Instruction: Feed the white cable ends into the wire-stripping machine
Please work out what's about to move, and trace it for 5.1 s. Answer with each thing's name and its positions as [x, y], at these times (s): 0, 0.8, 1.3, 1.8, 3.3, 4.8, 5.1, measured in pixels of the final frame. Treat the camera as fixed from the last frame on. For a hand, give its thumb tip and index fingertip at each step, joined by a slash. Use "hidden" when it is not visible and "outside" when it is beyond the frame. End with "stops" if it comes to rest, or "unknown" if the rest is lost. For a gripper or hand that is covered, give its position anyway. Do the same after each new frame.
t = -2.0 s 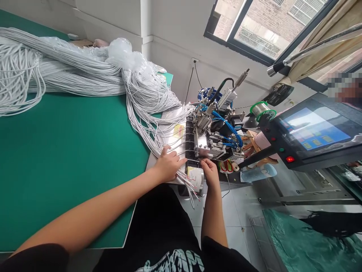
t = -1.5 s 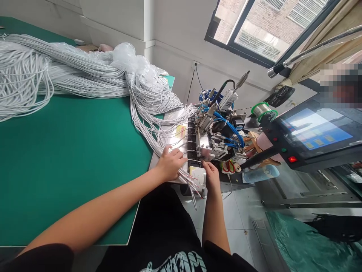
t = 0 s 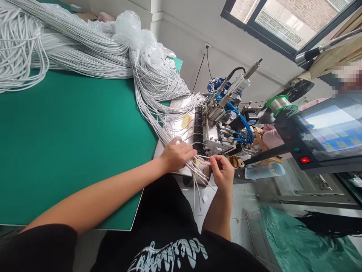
white cable: [203, 157] [203, 154] [203, 154] [202, 154] [197, 142] hidden hidden
left hand: [191, 153]/[194, 153] [185, 152]/[194, 153] [187, 152]/[196, 153] [186, 150]/[196, 153] [187, 144]/[192, 146] [187, 151]/[196, 153] [184, 153]/[195, 153]

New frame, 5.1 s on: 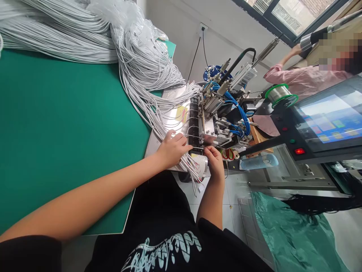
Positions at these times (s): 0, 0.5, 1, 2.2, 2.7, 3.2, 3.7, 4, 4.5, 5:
white cable: [198, 148] [197, 148] [196, 148] [193, 136] hidden hidden hidden hidden hidden hidden
white cable: hidden hidden hidden [197, 149] [197, 152] [198, 149] [199, 149] [198, 149] [198, 148] [193, 137]
left hand: [179, 149]/[191, 147] [179, 150]/[190, 148] [178, 150]/[189, 147] [184, 142]/[189, 143] [187, 147]/[184, 150] [184, 145]/[192, 148] [182, 146]/[192, 148] [180, 148]/[191, 147] [177, 149]/[190, 147] [181, 146]/[190, 144]
right hand: [206, 149]/[206, 154] [204, 148]/[207, 155] [209, 151]/[207, 157] [207, 152]/[205, 154] [207, 150]/[206, 153] [206, 149]/[205, 153] [205, 149]/[206, 155] [205, 149]/[206, 155] [206, 150]/[206, 156] [211, 154]/[209, 160]

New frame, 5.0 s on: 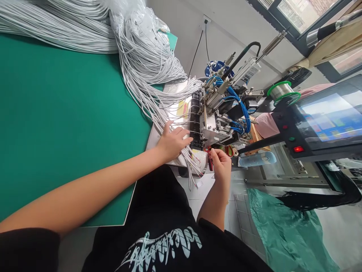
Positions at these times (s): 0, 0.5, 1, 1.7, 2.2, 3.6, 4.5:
right hand: [212, 150]/[209, 156] [205, 157]/[204, 158] [209, 145]/[206, 147] [207, 143]/[204, 146] [207, 146]/[206, 151] stops

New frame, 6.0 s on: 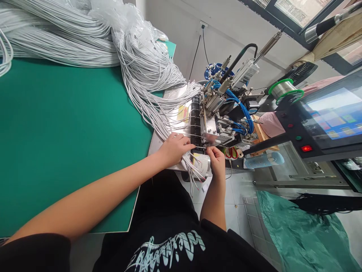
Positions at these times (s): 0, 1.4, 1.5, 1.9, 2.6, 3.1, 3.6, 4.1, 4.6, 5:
white cable: [200, 147] [200, 148] [200, 147] [200, 148] [200, 147] [199, 148] [199, 147] [196, 136] hidden hidden
right hand: [208, 149]/[209, 155] [208, 149]/[209, 155] [208, 149]/[209, 155] [208, 149]/[209, 155] [207, 148]/[209, 155] [207, 148]/[208, 154] [216, 150]/[215, 156] [215, 155]/[212, 159] [205, 159]/[204, 161] [206, 158]/[204, 160]

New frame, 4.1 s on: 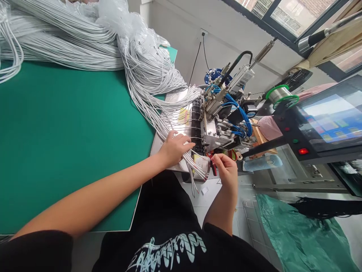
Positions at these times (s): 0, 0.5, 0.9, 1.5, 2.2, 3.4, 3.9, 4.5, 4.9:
left hand: [180, 147]/[193, 145] [181, 147]/[194, 145] [180, 149]/[192, 147] [180, 150]/[191, 149] [180, 151]/[191, 149] [180, 150]/[191, 149] [181, 149]/[192, 148] [189, 146]/[188, 149] [191, 152]/[190, 153]
right hand: [215, 156]/[212, 161] [205, 160]/[204, 162] [206, 159]/[204, 161] [206, 159]/[204, 160] [206, 158]/[204, 161] [206, 158]/[204, 161] [207, 158]/[205, 161] [212, 153]/[209, 154] [212, 152]/[208, 153]

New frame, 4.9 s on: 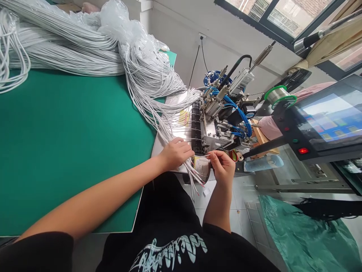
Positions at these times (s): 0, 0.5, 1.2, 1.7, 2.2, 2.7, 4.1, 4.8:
white cable: [201, 157] [200, 153] [201, 150] [200, 151] [199, 150] [196, 139] hidden hidden
white cable: hidden hidden hidden hidden hidden [196, 171] [203, 150] [205, 151]
left hand: [191, 153]/[190, 155] [190, 151]/[191, 154] [187, 149]/[195, 149] [184, 151]/[194, 149] [182, 152]/[192, 149] [184, 151]/[192, 144] [186, 151]/[198, 150] [186, 153]/[201, 150]
right hand: [212, 154]/[208, 155] [210, 151]/[206, 150] [208, 151]/[208, 154] [207, 150]/[209, 155] [214, 152]/[213, 158] [201, 173]/[202, 181] [209, 150]/[208, 155] [209, 150]/[208, 155]

